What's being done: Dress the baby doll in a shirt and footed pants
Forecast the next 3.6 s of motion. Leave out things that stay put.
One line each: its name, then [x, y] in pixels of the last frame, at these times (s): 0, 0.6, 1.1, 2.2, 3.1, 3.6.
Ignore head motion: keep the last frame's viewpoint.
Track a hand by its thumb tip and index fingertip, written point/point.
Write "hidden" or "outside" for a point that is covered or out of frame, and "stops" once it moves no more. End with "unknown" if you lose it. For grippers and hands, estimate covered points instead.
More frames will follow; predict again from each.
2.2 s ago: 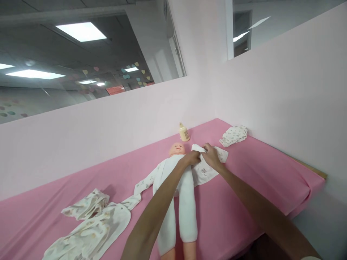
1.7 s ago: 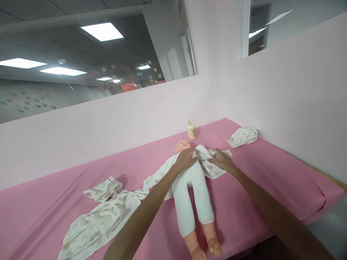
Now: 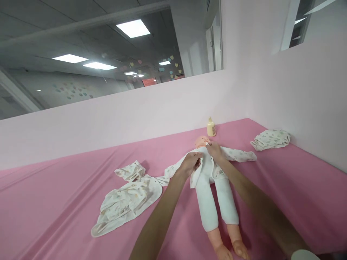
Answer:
left hand: [204, 157]/[201, 157] [200, 151]/[198, 153] [198, 147]/[200, 149] [202, 148]/[202, 149] [200, 149]/[199, 152] [199, 148]/[200, 151]
right hand: [207, 146]/[206, 149] [207, 150]/[205, 150] [208, 146]/[204, 145] [206, 144]/[204, 145] [204, 151]/[198, 150] [204, 151]/[198, 152]

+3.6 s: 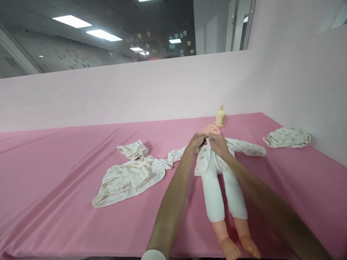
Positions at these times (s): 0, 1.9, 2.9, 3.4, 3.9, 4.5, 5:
left hand: [207, 136]/[209, 139] [206, 144]/[208, 147] [211, 144]/[212, 147] [212, 147]/[214, 149] [210, 144]/[209, 149] [210, 144]/[208, 148] [214, 155]/[213, 155]
right hand: [212, 140]/[205, 140] [223, 142]/[221, 144] [218, 141]/[214, 142] [215, 145]/[212, 146] [216, 150]/[209, 144] [216, 150]/[210, 145] [223, 154]/[221, 156]

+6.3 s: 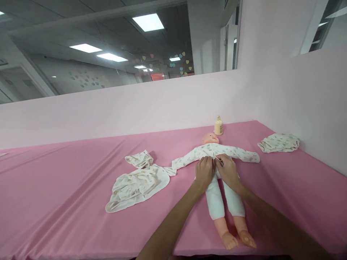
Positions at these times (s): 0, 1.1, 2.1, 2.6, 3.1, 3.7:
left hand: [211, 161]/[212, 165] [210, 164]/[213, 165] [211, 158]/[211, 164] [209, 158]/[211, 161] [209, 170]/[210, 173] [211, 171]/[213, 175]
right hand: [218, 159]/[215, 159] [215, 162]/[211, 163] [215, 161]/[211, 157] [214, 163]/[209, 160] [220, 172]/[220, 166] [224, 176]/[220, 173]

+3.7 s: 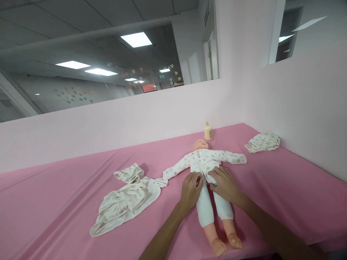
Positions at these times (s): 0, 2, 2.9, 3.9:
white green-patterned baby pants: [263, 142] [257, 143] [221, 205] [213, 211]
left hand: [200, 178]/[202, 181] [202, 180]/[204, 180] [216, 191]/[218, 187] [184, 154]/[166, 166]
right hand: [213, 181]/[210, 179] [267, 137]/[264, 137] [240, 180]/[234, 170] [252, 141]/[245, 140]

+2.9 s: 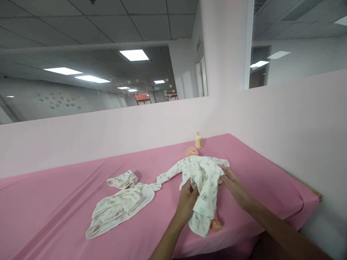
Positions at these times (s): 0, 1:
white green-patterned baby pants: [205, 194] [196, 195]
left hand: [201, 183]/[203, 182] [180, 151]/[169, 160]
right hand: [219, 175]/[215, 169] [223, 146]/[220, 146]

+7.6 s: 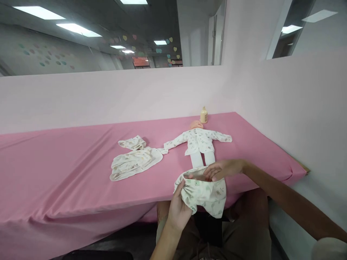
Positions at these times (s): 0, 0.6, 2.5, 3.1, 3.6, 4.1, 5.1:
white green-patterned baby pants: [203, 192] [207, 204] [208, 203] [208, 204] [207, 200] [203, 197] [203, 186]
left hand: [188, 181]/[190, 176] [194, 197]/[194, 210] [197, 179]/[197, 179] [195, 173]/[198, 168] [193, 171]/[200, 169] [195, 178]/[197, 170] [199, 180]/[198, 181]
right hand: [213, 180]/[206, 174] [203, 168]/[195, 163] [195, 165]/[202, 155] [194, 169]/[197, 162] [197, 192]/[194, 184] [203, 173]/[204, 174] [200, 158]/[196, 155]

